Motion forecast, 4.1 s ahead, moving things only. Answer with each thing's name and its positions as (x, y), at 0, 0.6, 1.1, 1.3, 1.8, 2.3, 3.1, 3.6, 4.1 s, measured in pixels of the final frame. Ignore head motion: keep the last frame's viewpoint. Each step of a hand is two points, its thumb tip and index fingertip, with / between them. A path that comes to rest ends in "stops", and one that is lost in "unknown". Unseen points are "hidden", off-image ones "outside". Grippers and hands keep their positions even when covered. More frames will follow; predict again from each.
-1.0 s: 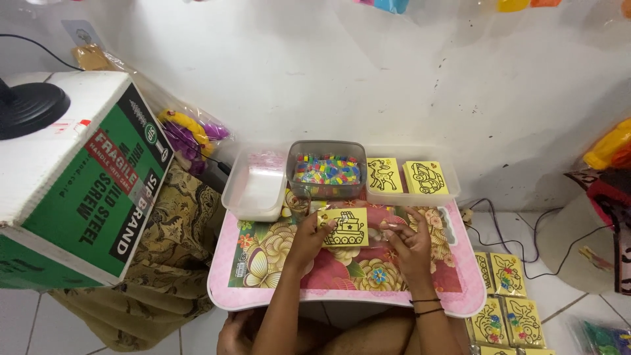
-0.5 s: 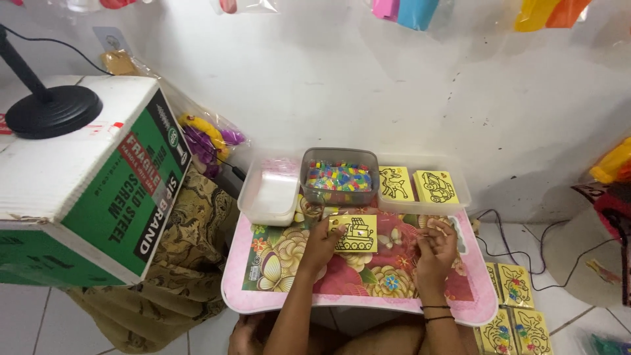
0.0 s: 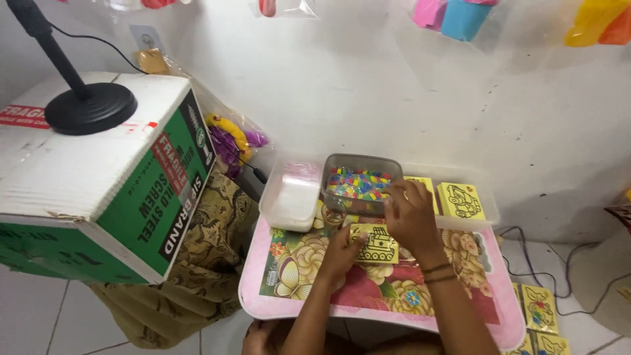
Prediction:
yellow tank picture card in a clear plastic sleeve: (374, 244) (374, 241) (374, 242) (376, 241) (373, 248) (375, 247) (378, 254) (384, 258) (384, 258)
small bunch of multicolored packets: hidden hidden (425, 206) (448, 236) (412, 251) (379, 244) (379, 249) (380, 252) (384, 247)
left hand: (364, 234)/(366, 228) (363, 234)/(369, 233) (367, 232)/(368, 227) (364, 232)/(368, 230) (361, 235)/(364, 233) (363, 235)/(365, 233) (380, 248)/(376, 242) (373, 243)/(377, 246) (372, 243)/(378, 248)
right hand: (386, 198)/(383, 192) (356, 188)/(362, 195) (421, 212)/(420, 199) (452, 245)/(455, 231) (423, 252)/(423, 239) (386, 243)/(399, 220) (391, 257)/(391, 245) (392, 248)/(391, 244) (393, 251)/(392, 248)

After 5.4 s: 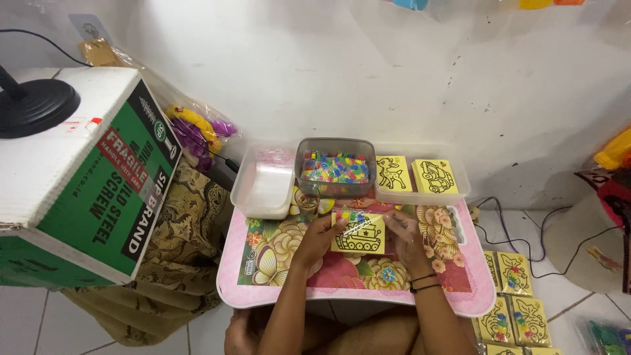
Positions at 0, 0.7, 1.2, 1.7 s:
yellow tank picture card in a clear plastic sleeve: (358, 233) (350, 227) (344, 224) (345, 224)
small bunch of multicolored packets: (353, 218) (344, 213) (339, 209) (338, 209)
left hand: (341, 222)/(349, 222) (333, 214)/(341, 222) stops
right hand: (383, 213)/(380, 221) (389, 212)/(392, 212) (369, 224)/(370, 210) (372, 224)/(371, 211)

